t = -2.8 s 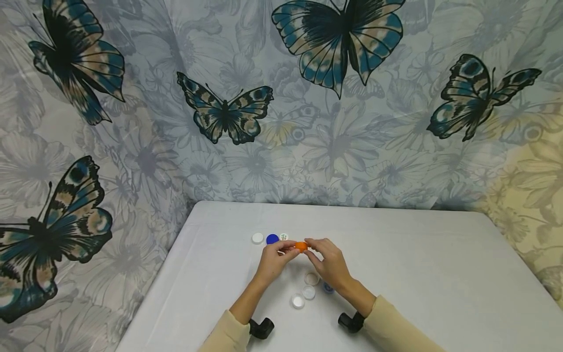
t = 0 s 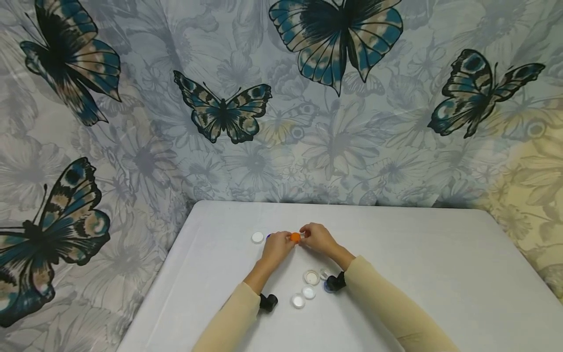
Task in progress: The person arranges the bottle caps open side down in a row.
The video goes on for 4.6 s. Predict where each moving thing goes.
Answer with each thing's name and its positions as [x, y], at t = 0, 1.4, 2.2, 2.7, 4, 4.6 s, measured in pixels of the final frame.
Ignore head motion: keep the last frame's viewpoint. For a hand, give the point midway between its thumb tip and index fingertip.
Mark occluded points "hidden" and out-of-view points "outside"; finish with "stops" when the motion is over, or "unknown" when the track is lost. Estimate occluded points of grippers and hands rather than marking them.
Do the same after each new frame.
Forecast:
large off-white bottle cap: [311, 278] [311, 278] [312, 276] [311, 275] [310, 256] [309, 253]
left hand: [300, 240] [313, 275] [314, 278] [315, 278] [314, 256] [313, 253]
right hand: [307, 239] [323, 278] [322, 280] [321, 278] [320, 258] [322, 256]

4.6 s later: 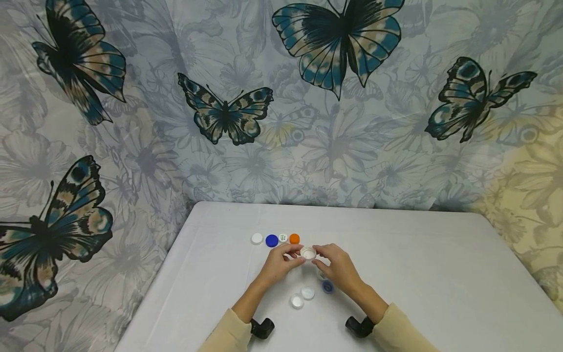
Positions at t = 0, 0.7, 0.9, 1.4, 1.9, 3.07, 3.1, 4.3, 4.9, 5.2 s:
large off-white bottle cap: [308, 253] [308, 251] [307, 252] [306, 253] [306, 254] [307, 244] [307, 244] [308, 237] stops
left hand: [312, 254] [310, 252] [311, 253] [310, 253] [309, 251] [312, 247] [312, 246] [313, 242] [315, 246] [317, 252]
right hand: [320, 257] [320, 252] [318, 252] [316, 256] [315, 256] [318, 248] [318, 247] [318, 239] [322, 239] [328, 247]

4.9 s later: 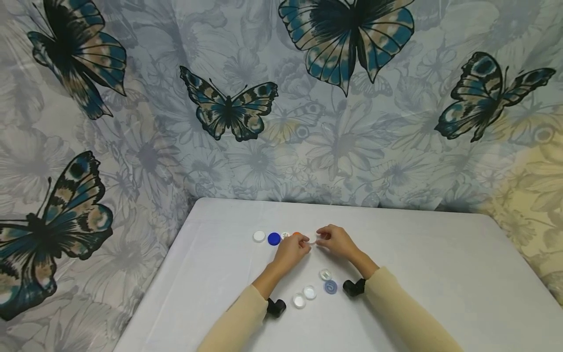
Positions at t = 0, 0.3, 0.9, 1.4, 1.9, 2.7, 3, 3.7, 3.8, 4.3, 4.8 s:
small white bottle cap with printed code: [325, 275] [325, 275] [325, 275] [327, 274] [327, 274] [323, 269] [319, 266] [316, 259] stops
left hand: [318, 245] [320, 252] [329, 268] [331, 275] [332, 277] [329, 273] [326, 269] [321, 261] [321, 260] stops
right hand: [325, 239] [331, 246] [341, 267] [340, 273] [338, 277] [333, 271] [330, 269] [327, 262] stops

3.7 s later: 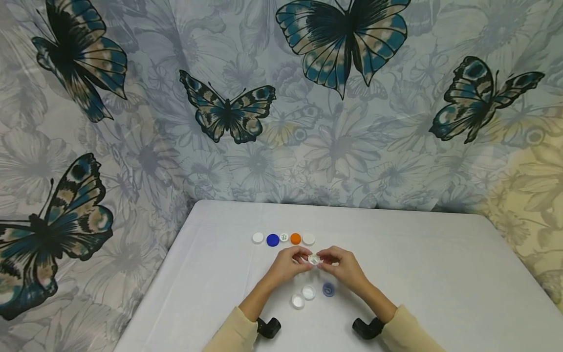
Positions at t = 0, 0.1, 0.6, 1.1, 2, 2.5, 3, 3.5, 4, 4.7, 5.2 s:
small white bottle cap with printed code: [314, 259] [313, 258] [313, 256] [313, 256] [314, 257] [315, 257] [317, 251] [319, 234] [320, 233] [321, 239] [321, 240]
left hand: [320, 262] [319, 260] [319, 258] [319, 257] [318, 256] [322, 260] [323, 253] [326, 238] [327, 236] [326, 240] [323, 247]
right hand: [325, 262] [325, 262] [325, 261] [324, 258] [322, 260] [325, 260] [326, 254] [328, 237] [330, 236] [333, 242] [336, 247]

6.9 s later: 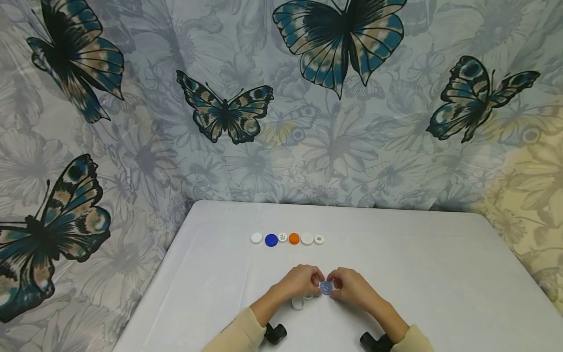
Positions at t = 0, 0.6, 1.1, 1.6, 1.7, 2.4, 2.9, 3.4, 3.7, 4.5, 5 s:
light blue bottle cap: [326, 287] [325, 287] [319, 276] [312, 261] stops
left hand: [329, 289] [330, 289] [324, 278] [318, 262] [317, 261] [318, 258] [317, 256] [317, 257] [315, 259] [315, 259] [317, 263]
right hand: [337, 291] [336, 290] [329, 277] [321, 262] stops

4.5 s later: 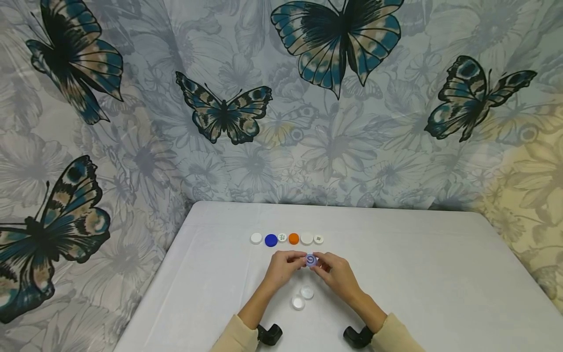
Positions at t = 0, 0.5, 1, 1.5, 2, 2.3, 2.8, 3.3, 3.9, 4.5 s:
light blue bottle cap: [311, 260] [312, 260] [318, 252] [325, 242] stops
plain white bottle cap: [307, 292] [307, 292] [307, 292] [307, 292] [313, 286] stops
plain white bottle cap: [298, 303] [298, 303] [298, 303] [298, 303] [305, 295] stops
left hand: [315, 259] [316, 263] [322, 255] [330, 245] [335, 241] [335, 240] [331, 240] [323, 249] [319, 266] [320, 279]
right hand: [320, 263] [322, 264] [328, 255] [337, 245] [340, 242] [340, 241] [342, 243] [341, 251] [332, 269] [326, 285]

